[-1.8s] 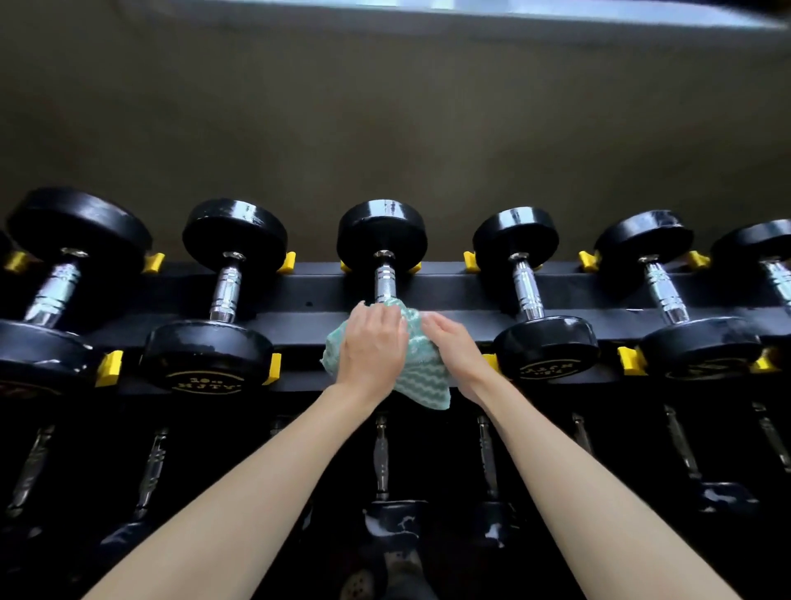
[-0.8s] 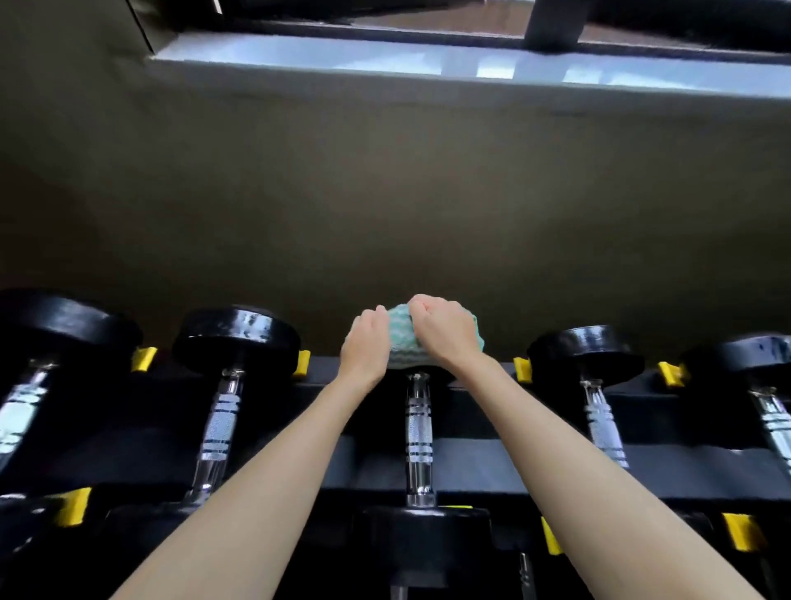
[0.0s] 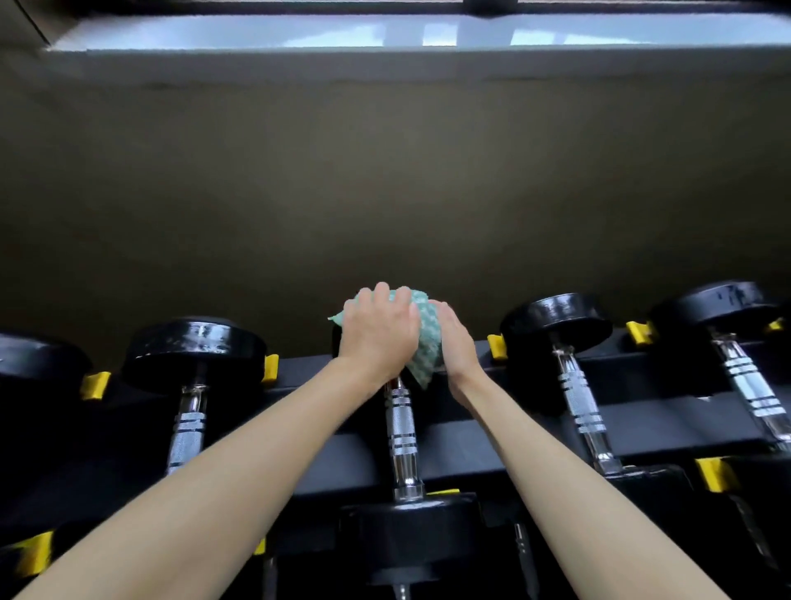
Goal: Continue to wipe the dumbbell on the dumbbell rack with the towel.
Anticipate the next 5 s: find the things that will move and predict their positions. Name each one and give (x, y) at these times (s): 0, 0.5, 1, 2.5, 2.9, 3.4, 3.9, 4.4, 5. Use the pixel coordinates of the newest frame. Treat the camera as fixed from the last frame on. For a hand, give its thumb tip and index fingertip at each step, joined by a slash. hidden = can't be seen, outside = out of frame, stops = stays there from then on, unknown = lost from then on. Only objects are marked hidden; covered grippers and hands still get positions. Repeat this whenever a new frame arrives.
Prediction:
green striped towel: (414, 328) (424, 355) (400, 390) outside outside (129, 596) (122, 575) (164, 548) (149, 569)
left hand: (400, 309)/(391, 326) (431, 336)/(428, 337) (373, 360)/(370, 375) outside outside (49, 562)/(104, 546) (94, 539)/(113, 535) (185, 536)/(187, 547) (120, 555)/(140, 560)
right hand: (435, 305)/(415, 311) (437, 363)/(426, 363) (393, 369)/(377, 373) outside (224, 598)/outside (105, 533)/(117, 535) (46, 544)/(92, 533) (235, 508)/(208, 537) (141, 532)/(111, 557)

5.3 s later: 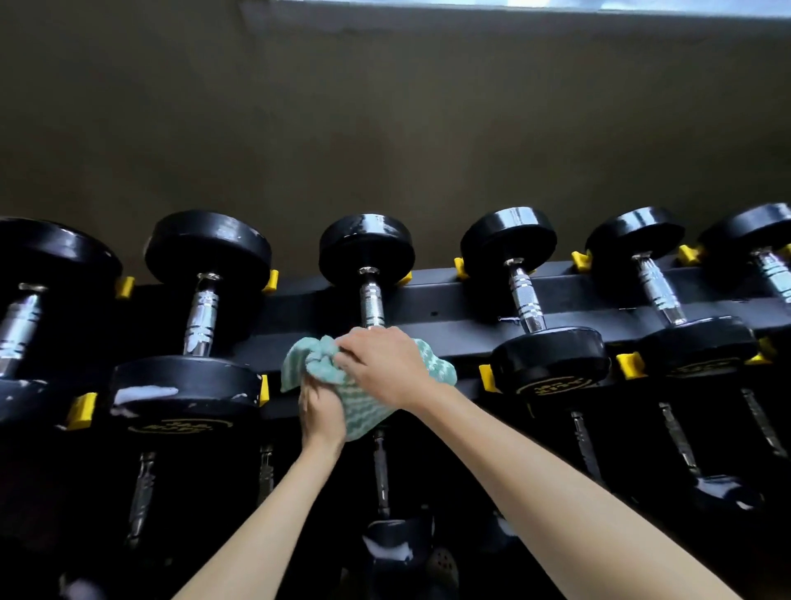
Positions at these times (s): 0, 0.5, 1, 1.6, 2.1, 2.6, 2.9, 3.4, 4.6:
green striped towel: (358, 386) (395, 366) (408, 304) (373, 315) (384, 321) (395, 341) (418, 380) (429, 409) (355, 222)
left hand: (315, 361)/(319, 347) (413, 349)/(404, 363) (370, 251)/(362, 269) (367, 278)/(379, 299) (373, 335)/(353, 336) (380, 364)/(383, 356) (402, 434)/(402, 410) (422, 364)/(397, 380) (324, 204)/(338, 204)
right hand: (334, 343)/(346, 357) (435, 346)/(417, 348) (448, 259)/(451, 289) (361, 275)/(378, 304) (393, 337)/(407, 327) (417, 362)/(422, 371) (447, 420)/(445, 422) (461, 378)/(452, 378) (361, 204)/(360, 221)

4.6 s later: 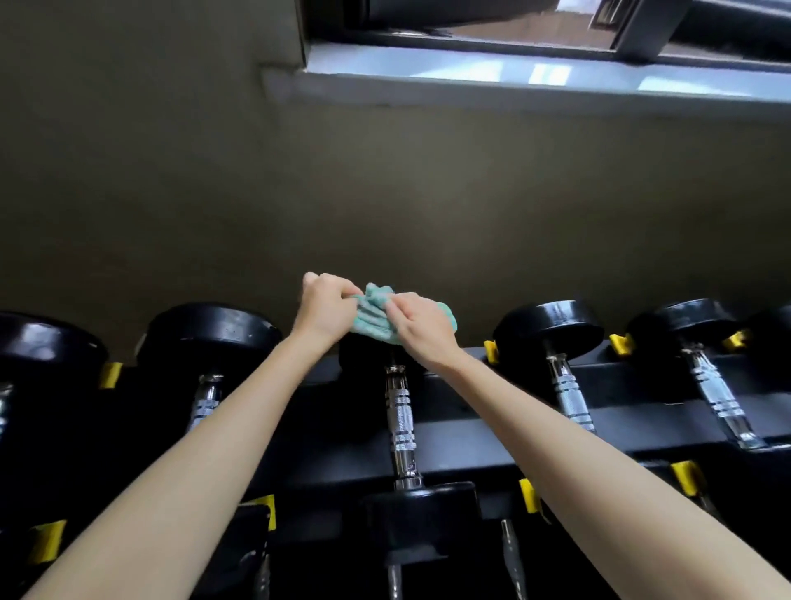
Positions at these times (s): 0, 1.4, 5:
green striped towel: (383, 315) outside (142, 553)
left hand: (350, 296)/(364, 293) (274, 516)/(255, 569) (5, 504)/outside
right hand: (391, 299)/(388, 312) (377, 586)/(377, 585) (56, 599)/(89, 562)

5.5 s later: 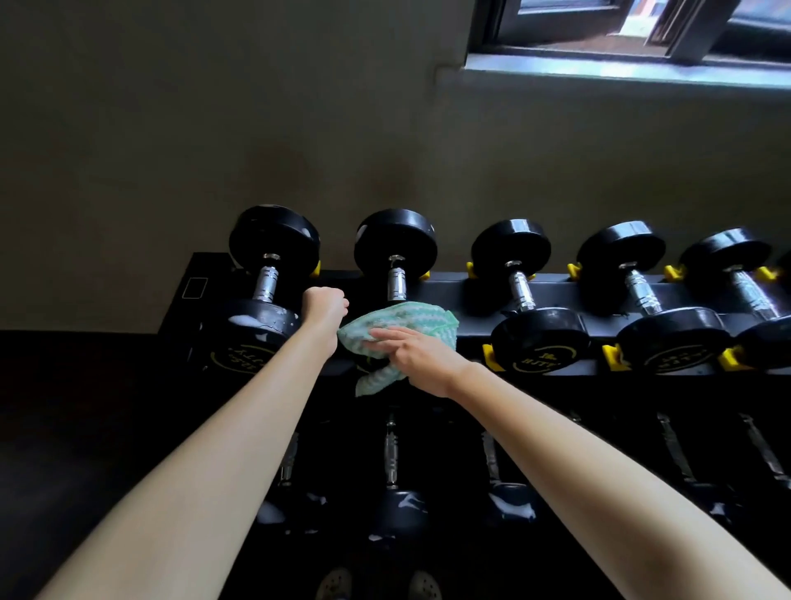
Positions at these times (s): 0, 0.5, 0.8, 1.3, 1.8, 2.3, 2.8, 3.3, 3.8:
green striped towel: (429, 357) (483, 381) (488, 333) (490, 313) (489, 320) (447, 327) (374, 307) (477, 261) (433, 276)

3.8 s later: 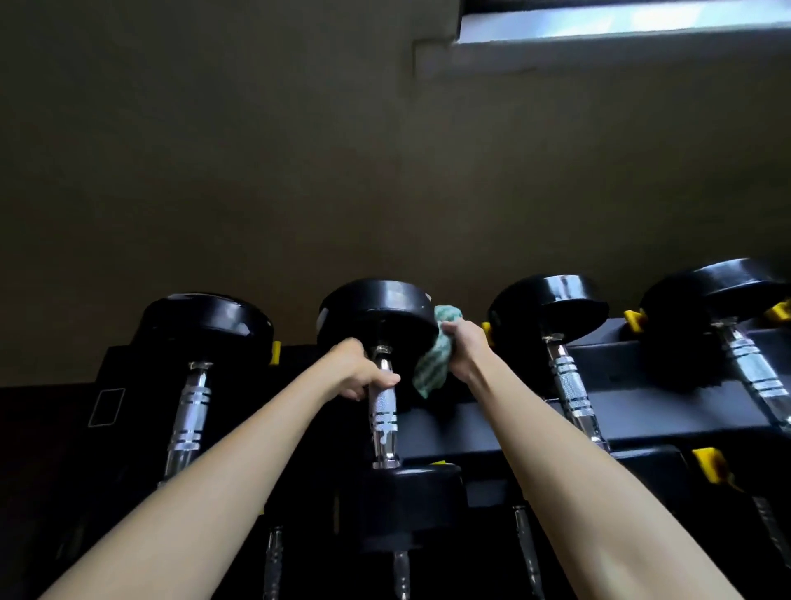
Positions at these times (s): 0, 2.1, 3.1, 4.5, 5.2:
green striped towel: (436, 350) (309, 355) (425, 376) (345, 426) (449, 388)
left hand: (397, 377)/(377, 374) (243, 352)/(256, 355) (361, 352)/(409, 345) (302, 382)/(326, 373) (374, 371)/(379, 369)
right hand: (442, 330)/(433, 321) (295, 331)/(281, 339) (421, 337)/(387, 348) (355, 426)/(344, 427) (454, 369)/(435, 368)

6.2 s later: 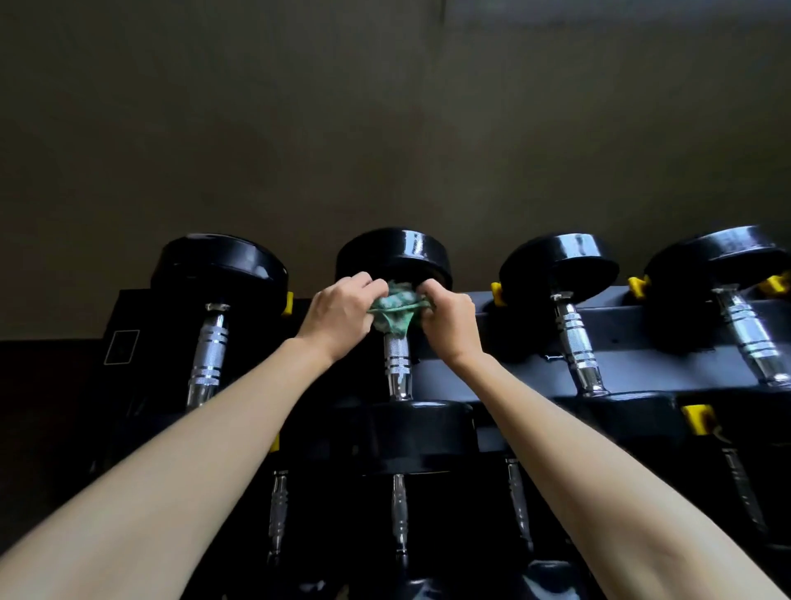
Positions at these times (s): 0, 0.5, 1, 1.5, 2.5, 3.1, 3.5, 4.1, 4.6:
green striped towel: (398, 309) (400, 341) (401, 383) (401, 404) outside (306, 471) (295, 448) (275, 442) (174, 431)
left hand: (358, 314)/(376, 300) (364, 337)/(373, 338) (359, 375)/(369, 381) (356, 408)/(375, 418) outside/(357, 585) (61, 456)/(104, 402) (132, 495)/(156, 404) (118, 500)/(128, 437) (102, 513)/(140, 428)
right hand: (439, 311)/(423, 298) (422, 350)/(412, 342) (457, 380)/(420, 396) (438, 400)/(414, 388) (445, 568)/(314, 587) (302, 475)/(314, 433) (298, 460)/(301, 425) (277, 429)/(263, 426) (176, 441)/(145, 431)

